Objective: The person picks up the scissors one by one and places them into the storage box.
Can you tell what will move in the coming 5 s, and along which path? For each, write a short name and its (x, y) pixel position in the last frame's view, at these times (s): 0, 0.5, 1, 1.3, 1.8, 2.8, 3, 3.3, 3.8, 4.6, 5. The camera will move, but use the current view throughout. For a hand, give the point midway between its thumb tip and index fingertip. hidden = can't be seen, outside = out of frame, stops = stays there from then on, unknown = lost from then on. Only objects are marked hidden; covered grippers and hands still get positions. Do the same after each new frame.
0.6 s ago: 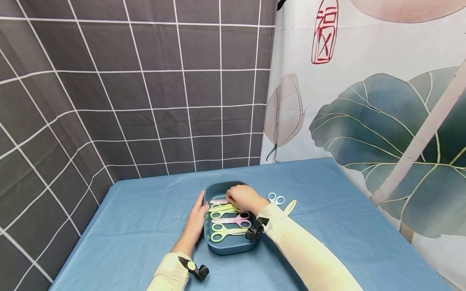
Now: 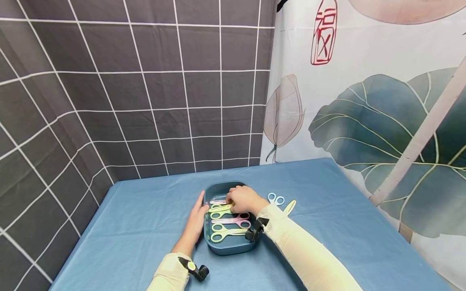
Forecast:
light blue scissors: (275, 202) (275, 202) (275, 202) (275, 202) (275, 202) (271, 197) (266, 197) (266, 197) (266, 196) (265, 188) (256, 184)
right hand: (233, 208) (235, 205) (233, 193) (255, 183) (279, 194) (270, 200) (270, 200) (271, 202) (271, 202) (271, 194) (263, 190)

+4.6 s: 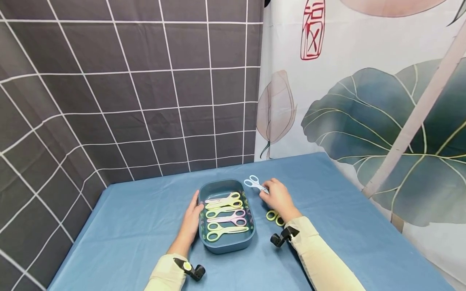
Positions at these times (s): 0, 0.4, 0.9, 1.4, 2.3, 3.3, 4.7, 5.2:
light blue scissors: (258, 185) (248, 182) (222, 189) (216, 203) (216, 215) (220, 215) stops
yellow-green scissors: (277, 214) (277, 214) (277, 214) (277, 214) (277, 214) (277, 214) hidden (275, 205)
right hand: (266, 191) (257, 188) (235, 193) (226, 206) (229, 215) (227, 204) (273, 203) (278, 205)

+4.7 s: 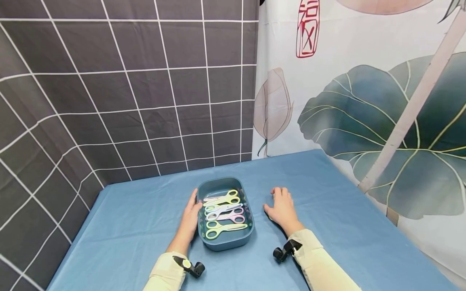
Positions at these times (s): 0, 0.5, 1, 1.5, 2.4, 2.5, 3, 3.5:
yellow-green scissors: hidden (272, 201) (272, 200) (259, 192) (223, 205) (222, 207) (219, 219) (220, 221)
right hand: (271, 200) (276, 202) (274, 202) (261, 194) (227, 207) (225, 209) (223, 221) (225, 223)

